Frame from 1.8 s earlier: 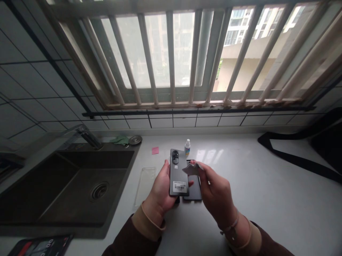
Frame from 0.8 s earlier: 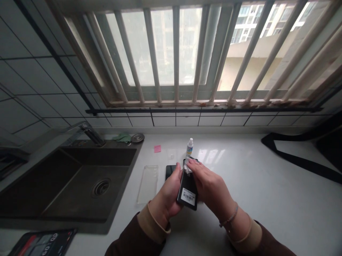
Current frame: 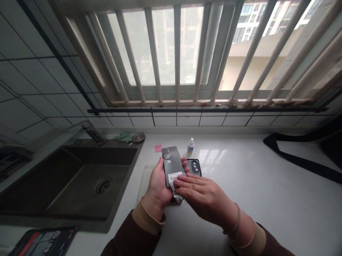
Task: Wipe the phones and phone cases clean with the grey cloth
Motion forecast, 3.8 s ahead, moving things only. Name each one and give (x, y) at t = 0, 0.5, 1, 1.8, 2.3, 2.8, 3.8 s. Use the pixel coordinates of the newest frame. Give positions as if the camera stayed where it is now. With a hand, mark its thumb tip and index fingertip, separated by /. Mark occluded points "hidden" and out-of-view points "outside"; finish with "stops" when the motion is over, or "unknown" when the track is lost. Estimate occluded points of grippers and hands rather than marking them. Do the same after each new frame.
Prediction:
grey-backed phone with barcode sticker: (173, 166) (172, 165) (185, 173) (224, 179) stops
grey cloth: (176, 188) (188, 169) (191, 181) (222, 172) (221, 174) (220, 174) (203, 150)
left hand: (166, 157)/(185, 159) (163, 156)/(177, 154) (189, 165)/(190, 158) (194, 172)/(195, 174) (196, 174)/(195, 178) (194, 173)/(194, 179) (192, 173)/(192, 178)
right hand: (185, 194)/(176, 193) (197, 176)/(188, 171) (191, 176)/(185, 178) (221, 167)/(223, 175) (219, 169)/(221, 176) (220, 168)/(220, 174) (206, 147)/(204, 149)

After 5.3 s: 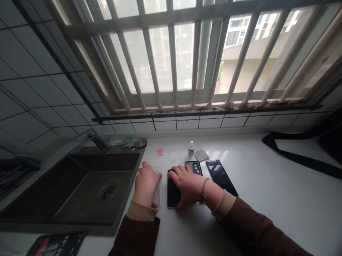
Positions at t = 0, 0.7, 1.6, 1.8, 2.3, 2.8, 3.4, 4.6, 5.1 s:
small black phone: (174, 189) (173, 190) (173, 180) (179, 180) (192, 190) (195, 186) (191, 184) (193, 184) (193, 185)
clear phone case: (153, 186) (159, 183) (169, 183) (178, 184) (191, 192) (193, 188) (191, 185) (193, 185) (193, 186)
left hand: (160, 174)/(148, 166) (161, 169)/(160, 164) (175, 164)/(177, 159) (179, 164)/(181, 161) (188, 171)/(192, 167) (188, 166)/(197, 165) (184, 163)/(195, 162) (185, 164)/(197, 166) (186, 166)/(199, 170)
right hand: (177, 212)/(168, 177) (178, 213)/(168, 180) (176, 204)/(169, 174) (185, 178)/(184, 160) (194, 161)/(193, 173) (200, 160)/(198, 172) (194, 162)/(195, 166) (198, 160)/(199, 166) (200, 158)/(196, 171)

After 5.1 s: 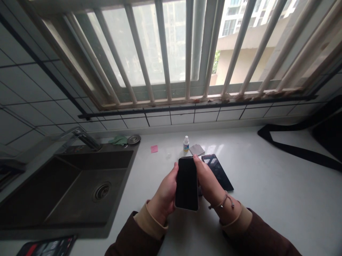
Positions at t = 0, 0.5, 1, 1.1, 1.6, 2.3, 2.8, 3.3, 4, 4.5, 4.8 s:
small black phone: (187, 183) (183, 186) (171, 172) (162, 173) (161, 172) (162, 170) (158, 170) (146, 182) (150, 186) (147, 185) (147, 185)
clear phone case: (187, 184) (184, 187) (172, 173) (164, 173) (163, 172) (164, 170) (161, 170) (149, 180) (151, 185) stops
left hand: (180, 163)/(193, 166) (179, 163)/(192, 167) (163, 158)/(176, 159) (157, 158)/(171, 159) (155, 159)/(169, 159) (154, 158)/(166, 157) (149, 158)/(161, 155) (154, 157)/(156, 167) (157, 167)/(147, 169) (162, 171)/(148, 171) (161, 167)/(150, 168)
right hand: (194, 154)/(190, 167) (192, 156)/(189, 173) (186, 163)/(189, 189) (180, 170)/(184, 193) (179, 170)/(187, 189) (180, 168)/(186, 187) (169, 188)/(176, 195) (181, 172)/(187, 180) (196, 165)/(201, 168) (197, 165)/(198, 168) (191, 162)/(193, 167)

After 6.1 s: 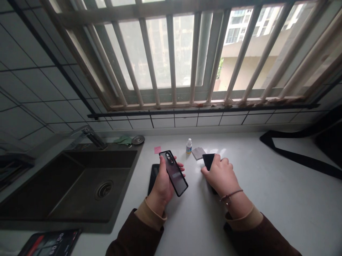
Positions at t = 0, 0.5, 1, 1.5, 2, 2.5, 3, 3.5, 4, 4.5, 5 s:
grey-backed phone with barcode sticker: (213, 168) (191, 184) (185, 179) (174, 171) (171, 169) (169, 167) (170, 167) (181, 190) (183, 189) (181, 184) (183, 186)
black-rimmed phone case: (174, 173) (182, 179) (183, 181) (174, 171) (171, 170) (169, 168) (170, 167) (181, 190) (183, 190) (181, 185) (183, 186)
left hand: (161, 156)/(176, 158) (175, 161)/(190, 165) (180, 162)/(188, 163) (162, 157)/(178, 160) (158, 156)/(176, 158) (154, 156)/(171, 155) (155, 155)/(170, 154) (184, 165)/(187, 174) (179, 161)/(182, 172) (176, 164)/(174, 163) (180, 173)/(177, 165)
right hand: (207, 167)/(215, 160) (183, 176)/(182, 167) (181, 175)/(182, 163) (186, 168)/(186, 173) (183, 170)/(189, 189) (175, 181)/(181, 195) (172, 190)/(176, 202) (192, 162)/(194, 178) (187, 165)/(187, 179) (185, 172)/(186, 178) (186, 174)/(187, 173)

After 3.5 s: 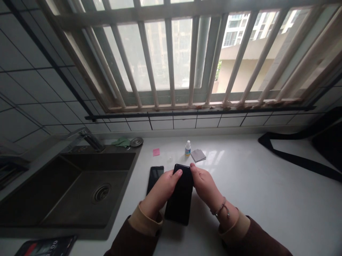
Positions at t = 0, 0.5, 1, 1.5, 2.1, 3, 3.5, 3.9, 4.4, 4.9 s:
small white spray bottle: (188, 149) (188, 149) (188, 149) (188, 149) (188, 149) (187, 145) (171, 155) (156, 164) (168, 167) (172, 166)
left hand: (183, 168)/(186, 177) (178, 164)/(181, 175) (175, 167)/(173, 166) (179, 176)/(176, 168) (178, 177)/(177, 170) (177, 170)/(175, 162) unknown
right hand: (191, 164)/(193, 181) (186, 168)/(186, 182) (184, 175)/(185, 181) (185, 177)/(186, 176) (186, 178)/(189, 173) (182, 149)/(183, 140) (170, 159)/(165, 150) (169, 169)/(166, 163) (173, 172)/(170, 167) (177, 159)/(175, 160)

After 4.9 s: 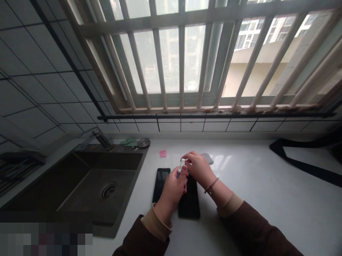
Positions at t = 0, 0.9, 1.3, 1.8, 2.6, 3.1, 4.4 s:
small white spray bottle: (181, 169) (183, 174) (181, 175) (179, 175) (184, 164) (183, 164) (177, 154)
small clear bottle cap: (183, 161) (185, 165) (183, 166) (181, 166) (183, 156) (182, 156) (175, 148)
left hand: (185, 166)/(187, 176) (193, 172)/(190, 177) (191, 171)/(188, 174) (191, 171)/(186, 173) (191, 171)/(192, 167) (189, 171)/(189, 172) (187, 176)/(188, 177)
right hand: (185, 161)/(183, 162) (183, 169)/(183, 164) (181, 169)/(184, 169) (181, 168)/(180, 166) (188, 171)/(183, 166) (188, 170)/(183, 166) (179, 158)/(176, 153)

